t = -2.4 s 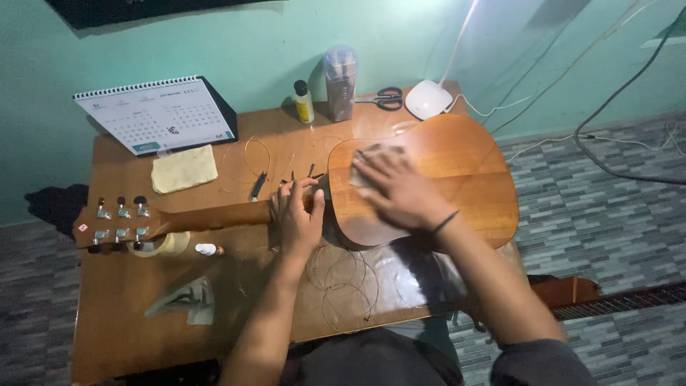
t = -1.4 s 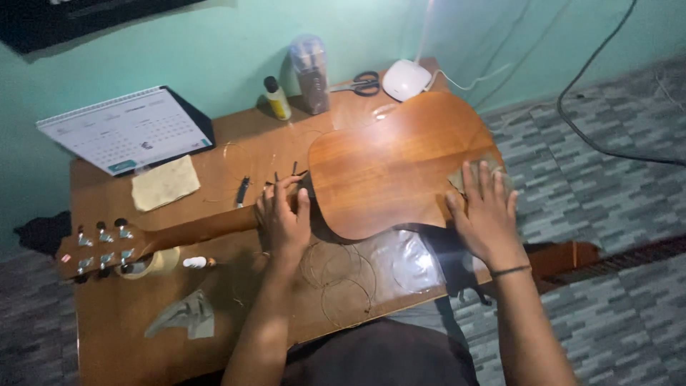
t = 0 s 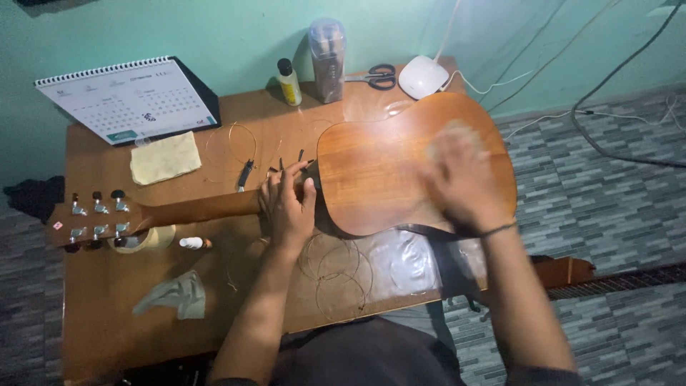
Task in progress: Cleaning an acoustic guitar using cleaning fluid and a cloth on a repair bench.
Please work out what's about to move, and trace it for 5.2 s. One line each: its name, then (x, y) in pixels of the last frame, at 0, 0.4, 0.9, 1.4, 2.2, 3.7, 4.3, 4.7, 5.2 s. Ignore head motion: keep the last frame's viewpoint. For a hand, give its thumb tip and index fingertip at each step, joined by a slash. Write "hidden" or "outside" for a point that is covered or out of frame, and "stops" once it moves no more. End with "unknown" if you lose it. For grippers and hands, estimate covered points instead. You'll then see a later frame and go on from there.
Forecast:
grey-green wiping cloth: (456, 147) (360, 197) (335, 151) (336, 178) (350, 201) (505, 197) (360, 189) (327, 196) (302, 166)
left hand: (308, 181)/(305, 165) (307, 183)/(303, 166) (310, 184)/(292, 165) (290, 195)/(280, 170) (289, 203)/(288, 167) (291, 202)/(295, 169) (294, 197)/(285, 161) (321, 207)/(319, 205) (248, 211)/(236, 202)
right hand: (415, 173)/(431, 138) (339, 250)/(335, 196) (308, 201)/(308, 157) (301, 231)/(311, 179) (313, 253)/(338, 198) (450, 210)/(496, 185) (322, 237)/(339, 184) (321, 243)/(311, 208) (312, 193)/(297, 178)

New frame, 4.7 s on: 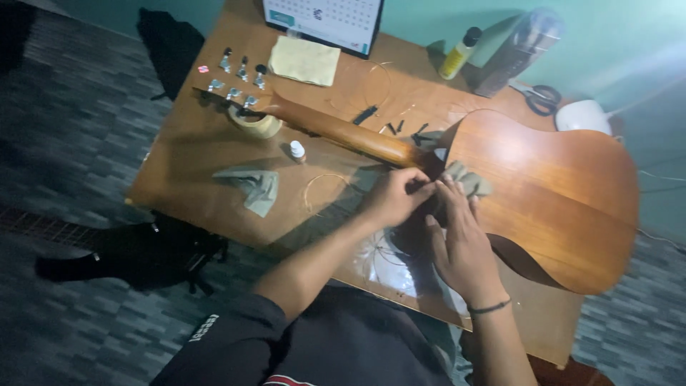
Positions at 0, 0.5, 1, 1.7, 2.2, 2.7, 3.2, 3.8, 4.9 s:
grey-green wiping cloth: (463, 181) (441, 139) (422, 141) (386, 149) (309, 124) (277, 104) (203, 58) (204, 62) (215, 67)
left hand: (435, 187)/(430, 183) (367, 150)/(362, 136) (351, 158)/(346, 120) (206, 102)/(211, 109) (174, 95)/(191, 82) (182, 76)/(202, 77) (186, 80)/(202, 80) stops
right hand: (429, 219)/(437, 182) (433, 169)/(429, 147) (422, 156)/(431, 140) (381, 161)/(380, 145) (313, 122)/(306, 110) (281, 96)/(277, 91) (212, 55)/(202, 52) (204, 76)/(200, 74) (229, 90)/(227, 81)

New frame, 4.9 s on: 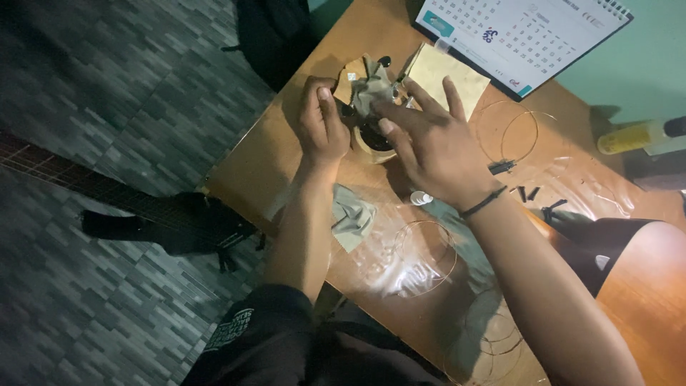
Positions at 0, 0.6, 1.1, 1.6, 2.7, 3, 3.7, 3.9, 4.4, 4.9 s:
grey-green wiping cloth: (372, 90) (359, 81) (370, 82) (358, 94) (386, 98) (394, 99) (401, 116) (399, 115) (398, 115) (409, 125)
right hand: (384, 128)/(374, 108) (360, 125)/(357, 94) (384, 99)/(395, 97) (367, 129)/(368, 116) (400, 113)/(408, 122) (411, 116)/(407, 114) (415, 151)/(421, 143) (407, 156)/(418, 149) (402, 154)/(404, 146) (421, 160)/(423, 151)

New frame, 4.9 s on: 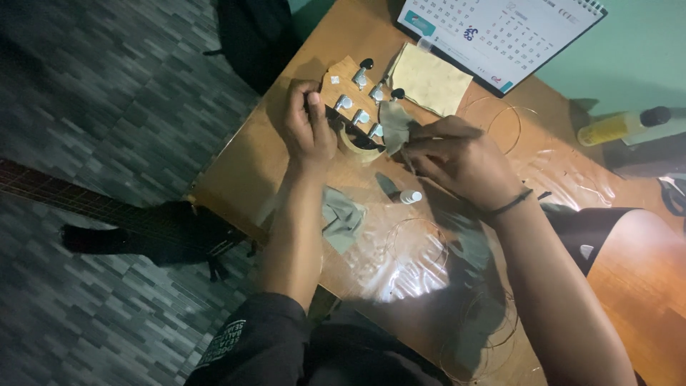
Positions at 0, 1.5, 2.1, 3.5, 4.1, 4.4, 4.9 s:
grey-green wiping cloth: (396, 127) (479, 184) (540, 227) (580, 253) (527, 230) (613, 277) (603, 260)
left hand: (313, 100)/(327, 92) (321, 108)/(318, 87) (324, 100)/(318, 88) (313, 114)/(318, 91) (327, 105)/(312, 105) (321, 105)/(307, 99) (323, 108)/(315, 92)
right hand: (409, 160)/(411, 152) (468, 207)/(474, 166) (483, 250)/(532, 206) (597, 266)/(583, 259) (532, 250)/(534, 219) (636, 319)/(604, 282) (590, 306)/(620, 267)

